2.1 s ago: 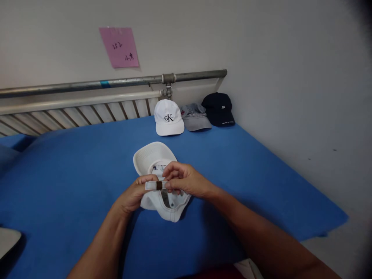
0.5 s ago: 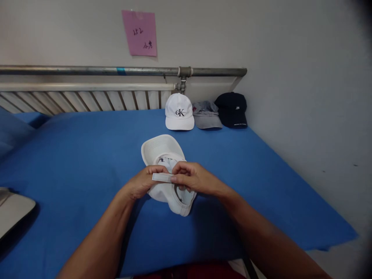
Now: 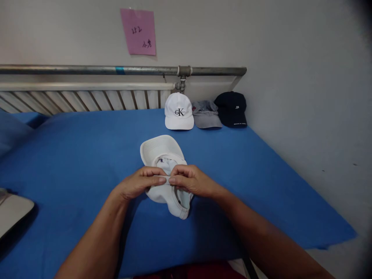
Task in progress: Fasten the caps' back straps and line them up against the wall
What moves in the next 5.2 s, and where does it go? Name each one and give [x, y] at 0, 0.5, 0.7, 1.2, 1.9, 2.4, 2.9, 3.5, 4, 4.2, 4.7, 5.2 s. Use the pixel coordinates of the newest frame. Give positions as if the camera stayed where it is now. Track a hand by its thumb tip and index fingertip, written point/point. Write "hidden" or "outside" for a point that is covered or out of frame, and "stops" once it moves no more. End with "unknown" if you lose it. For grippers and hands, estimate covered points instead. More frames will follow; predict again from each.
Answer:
left hand: [165, 180]/[166, 183] [163, 184]/[166, 182] [155, 184]/[165, 175] [159, 185]/[169, 176] [159, 177]/[168, 167] [162, 177]/[166, 163] [165, 177]/[167, 164] [166, 175]/[165, 165] [166, 176]/[165, 166] [167, 177]/[166, 166] [170, 182]/[169, 172] [162, 177]/[173, 176]
right hand: [168, 179]/[175, 183] [167, 177]/[173, 182] [169, 175]/[172, 180] [168, 183]/[162, 183] [174, 179]/[172, 178] [175, 174]/[173, 172] [177, 174]/[174, 177] [176, 170]/[174, 167] [175, 175]/[173, 171] [174, 177]/[173, 173] [173, 176]/[174, 173] [179, 179]/[181, 176]

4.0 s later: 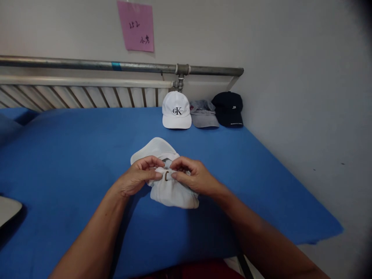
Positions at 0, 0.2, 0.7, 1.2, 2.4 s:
pale blue Polo cap: [165, 174] [165, 174] [166, 174] [168, 173] [168, 184]
left hand: [163, 176]/[162, 166] [164, 176]/[163, 165] [167, 181]/[166, 172] [159, 176]/[170, 175] [155, 207]/[158, 206]
right hand: [173, 175]/[171, 170] [171, 177]/[170, 172] [170, 176]/[172, 172] [177, 178]/[179, 176] [188, 171]/[183, 167]

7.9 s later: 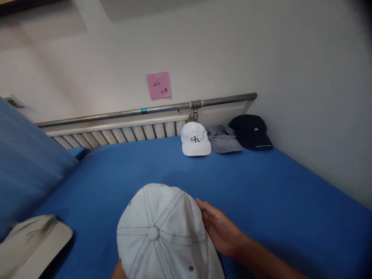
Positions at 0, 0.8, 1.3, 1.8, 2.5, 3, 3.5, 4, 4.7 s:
pale blue Polo cap: [166, 235] [169, 243] [186, 246] [194, 222] [196, 213] [194, 216] [175, 200] [168, 189] [164, 186]
right hand: [195, 200]/[185, 209] [198, 200]/[193, 206] [209, 202]/[197, 206] [218, 176]/[202, 184] [212, 182]/[212, 180] [213, 178]/[212, 178] [202, 185]/[198, 186] [197, 197]/[194, 196] [191, 192]/[185, 187]

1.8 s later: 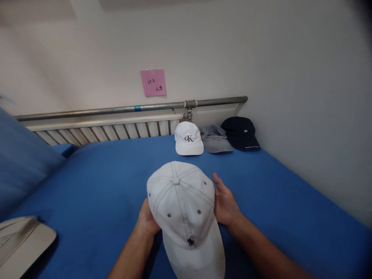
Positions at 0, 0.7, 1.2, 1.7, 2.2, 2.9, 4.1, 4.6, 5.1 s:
pale blue Polo cap: [185, 219] [187, 211] [185, 213] [166, 198] [160, 187] [156, 184] [162, 143] [161, 142] [163, 140]
left hand: [163, 188]/[170, 182] [157, 184]/[163, 179] [157, 188]/[160, 180] [142, 183]/[145, 173] [134, 183]/[136, 170] [135, 182]/[134, 171] [145, 176]/[150, 172] [148, 175]/[152, 172] [149, 175]/[153, 172]
right hand: [209, 174]/[193, 182] [203, 180]/[203, 178] [204, 177]/[203, 176] [194, 183]/[190, 184] [189, 195]/[185, 194] [182, 190]/[177, 185] [170, 159]/[174, 152] [167, 160]/[166, 156] [168, 165]/[165, 161]

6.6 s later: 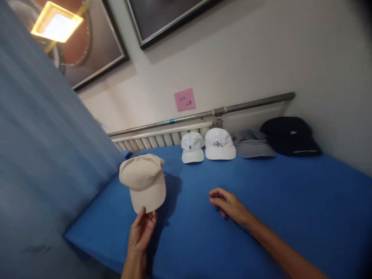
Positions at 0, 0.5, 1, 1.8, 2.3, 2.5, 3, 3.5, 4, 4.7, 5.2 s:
beige baseball cap: [143, 181] [212, 184] [208, 196] [222, 184] [218, 184] [216, 182] [213, 184] [208, 182] [210, 181] stops
left hand: [147, 210]/[144, 204] [190, 208]/[188, 203] [188, 176]/[189, 173] [203, 186]/[201, 180] [211, 197]/[213, 198] [204, 184]/[204, 184] [208, 187]/[209, 187] [202, 183]/[204, 184] [203, 185]/[203, 185] stops
right hand: [211, 199]/[208, 197] [246, 177]/[238, 170] [235, 189]/[235, 193] [241, 177]/[240, 177] [236, 183]/[236, 175] [232, 194]/[228, 192] [224, 179]/[221, 182] [222, 182]/[217, 173] [217, 184]/[217, 187] [216, 189]/[217, 192] [215, 190]/[217, 194]

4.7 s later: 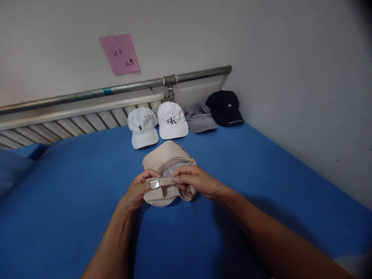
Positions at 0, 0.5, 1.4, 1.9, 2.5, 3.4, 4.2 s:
left hand: [159, 181]/[159, 178] [158, 181]/[160, 178] [162, 182]/[162, 179] [165, 184]/[164, 180] [165, 185]/[162, 182] [165, 189]/[163, 185] [160, 178]/[166, 183]
right hand: [173, 179]/[175, 183] [172, 180]/[174, 184] [169, 183]/[171, 185] [169, 187]/[171, 183] [172, 189]/[170, 181] [167, 190]/[172, 187] [166, 190]/[172, 195]

